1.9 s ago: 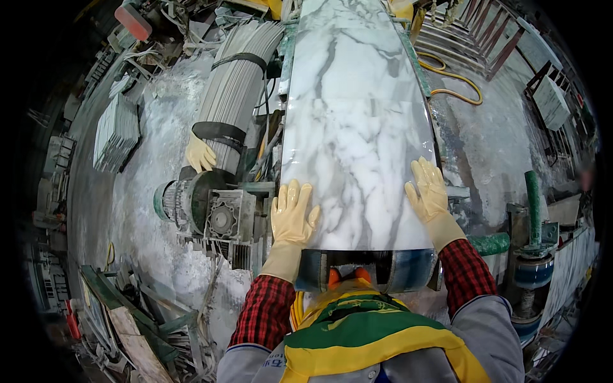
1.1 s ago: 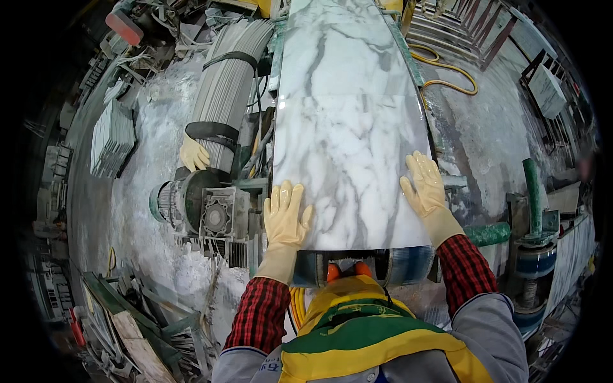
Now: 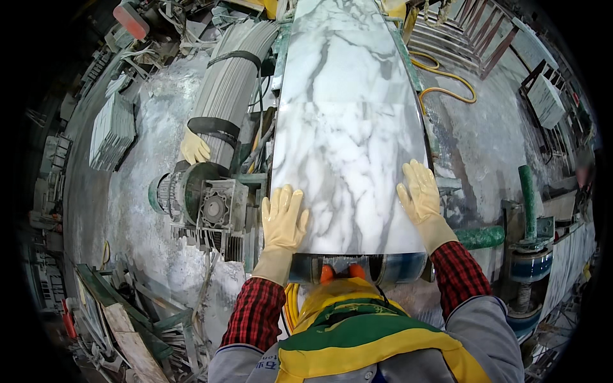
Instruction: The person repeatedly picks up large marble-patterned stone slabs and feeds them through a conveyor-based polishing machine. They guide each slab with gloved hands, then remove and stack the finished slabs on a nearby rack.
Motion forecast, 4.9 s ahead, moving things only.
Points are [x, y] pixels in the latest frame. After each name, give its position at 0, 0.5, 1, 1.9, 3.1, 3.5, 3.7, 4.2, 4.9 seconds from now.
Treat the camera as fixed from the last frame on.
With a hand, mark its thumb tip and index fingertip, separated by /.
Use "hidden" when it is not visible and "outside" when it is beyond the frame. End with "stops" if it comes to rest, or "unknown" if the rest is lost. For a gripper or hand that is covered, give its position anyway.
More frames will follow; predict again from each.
square white marble slab with grey veins: [349, 171] [349, 174] [351, 178] [345, 188] [347, 190] [344, 196] [340, 202] [341, 209] [343, 213]
left hand: [305, 214]/[298, 190] [306, 214]/[300, 192] [310, 218]/[303, 198] [307, 223]/[304, 201] [307, 210]/[303, 186] [304, 204]/[301, 181] [305, 202]/[302, 180] stops
right hand: [402, 187]/[408, 165] [402, 192]/[409, 172] [410, 238]/[417, 222] [407, 240]/[415, 222] [396, 153]/[399, 133] [402, 207]/[407, 188] [401, 235]/[409, 217] [400, 259]/[411, 244] [400, 272]/[413, 258]

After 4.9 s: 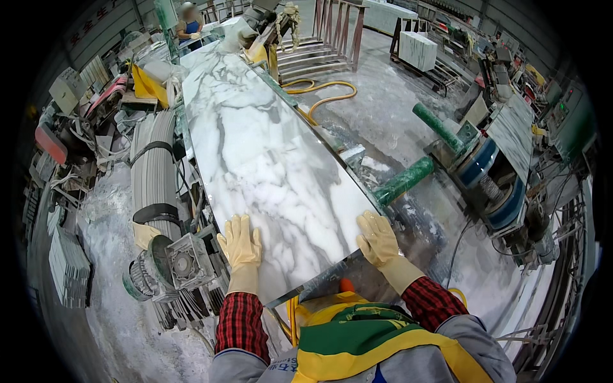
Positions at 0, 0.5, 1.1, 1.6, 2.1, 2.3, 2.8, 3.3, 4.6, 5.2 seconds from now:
square white marble slab with grey veins: [284, 221] [285, 224] [291, 223] [294, 215] [295, 217] [293, 218] [308, 223] [297, 221] [457, 197] [477, 202]
left hand: [257, 231]/[244, 216] [257, 234]/[244, 220] [259, 237]/[247, 222] [255, 241]/[245, 226] [258, 244]/[246, 229] [260, 246]/[248, 230] [282, 297]/[272, 276] [246, 198]/[235, 170] [397, 171]/[391, 190] [445, 165]/[441, 176]
right hand: [360, 237]/[361, 219] [362, 240]/[363, 221] [364, 246]/[365, 227] [362, 249]/[364, 228] [364, 251]/[367, 232] [366, 253]/[368, 234] [359, 271]/[353, 279] [339, 281]/[347, 286] [487, 234]/[486, 235] [501, 225]/[498, 228]

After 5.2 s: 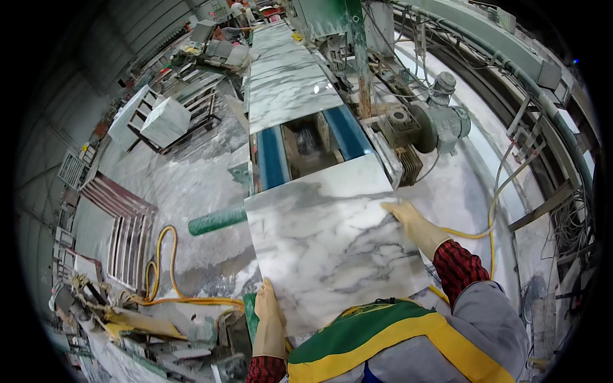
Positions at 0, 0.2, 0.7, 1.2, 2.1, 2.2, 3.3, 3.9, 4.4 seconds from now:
square white marble slab with grey veins: [330, 241] [327, 218] [321, 192] [314, 171] [314, 170] [314, 171] [306, 155] stops
left hand: [260, 280]/[274, 279] [259, 248]/[273, 253] [261, 219]/[269, 225] [259, 220]/[266, 230] [257, 209]/[264, 220] [258, 211]/[264, 222] [291, 190]/[285, 173] [259, 262]/[247, 249] [288, 281]/[274, 271]
right hand: [382, 206]/[382, 206] [373, 186]/[379, 187] [398, 196]/[392, 203] [386, 200]/[386, 202] [394, 192]/[391, 196] [392, 204]/[390, 199] [349, 178]/[344, 158] [263, 216]/[254, 210] [316, 189]/[306, 185]

